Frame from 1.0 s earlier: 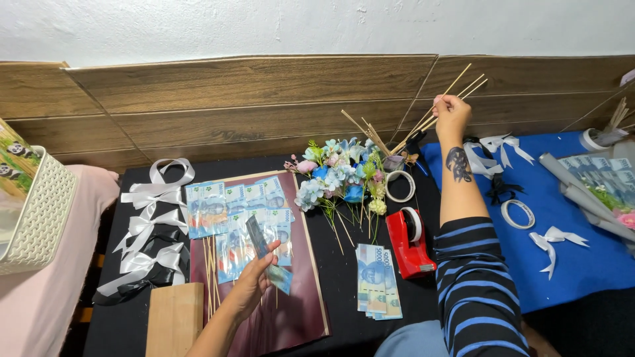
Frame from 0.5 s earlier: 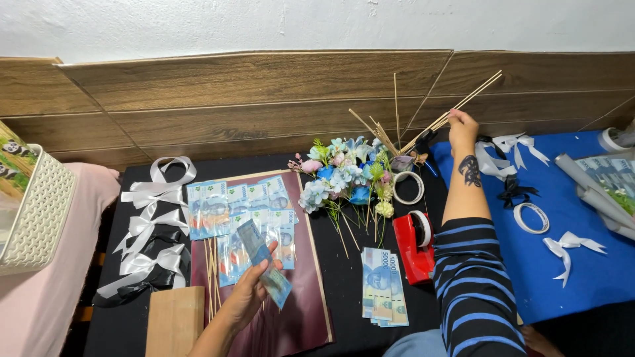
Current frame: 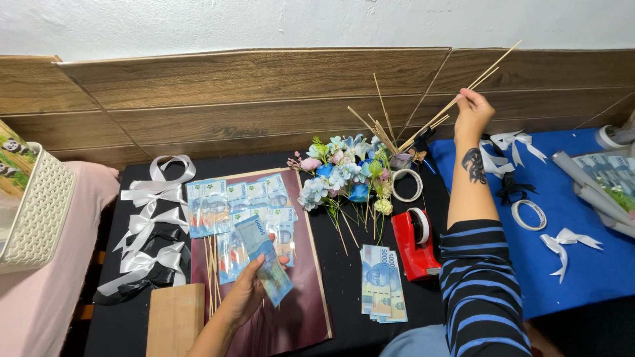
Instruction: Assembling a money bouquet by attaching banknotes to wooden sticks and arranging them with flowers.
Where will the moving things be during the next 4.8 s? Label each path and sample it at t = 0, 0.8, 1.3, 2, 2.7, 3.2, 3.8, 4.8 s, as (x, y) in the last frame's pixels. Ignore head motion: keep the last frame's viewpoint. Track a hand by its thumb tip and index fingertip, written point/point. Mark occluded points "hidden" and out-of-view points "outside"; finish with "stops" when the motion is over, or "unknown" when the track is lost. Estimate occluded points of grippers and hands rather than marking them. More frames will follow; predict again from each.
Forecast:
blue banknote in clear sleeve: (264, 259) (264, 253) (273, 237) (277, 234) (270, 230) (272, 240) (318, 254) (323, 242)
thin wooden stick: (466, 90) (487, 112) (343, 281) (308, 289) (302, 281) (300, 294) (317, 311) (320, 295)
left hand: (262, 255)/(272, 240) (271, 259)/(271, 258) (274, 243)/(275, 252) (282, 241)/(280, 246) (270, 240)/(267, 246) (278, 243)/(275, 243) (324, 275)/(323, 270) (324, 278)/(320, 275)
right hand: (458, 94)/(462, 88) (483, 114)/(498, 106) (337, 258)/(342, 241) (306, 273)/(305, 266) (305, 295)/(305, 289) (305, 278)/(307, 272) (308, 244)/(312, 245) (369, 220)/(368, 211)

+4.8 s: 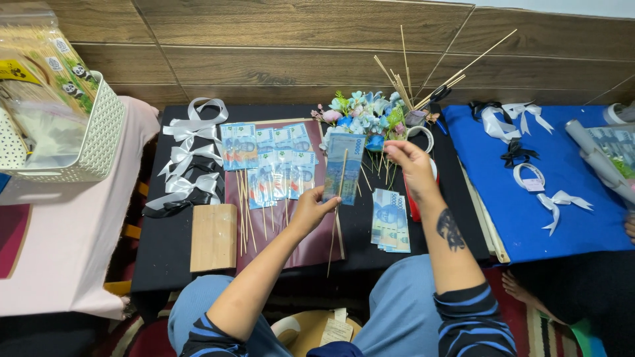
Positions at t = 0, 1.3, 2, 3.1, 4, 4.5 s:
blue banknote in clear sleeve: (343, 169) (342, 169) (330, 161) (344, 171) (343, 170) (352, 170)
right hand: (386, 147)/(385, 141) (440, 214)/(443, 213) (434, 215)/(438, 215) (344, 160)/(347, 161) (365, 146)/(377, 130) (344, 159)/(347, 160)

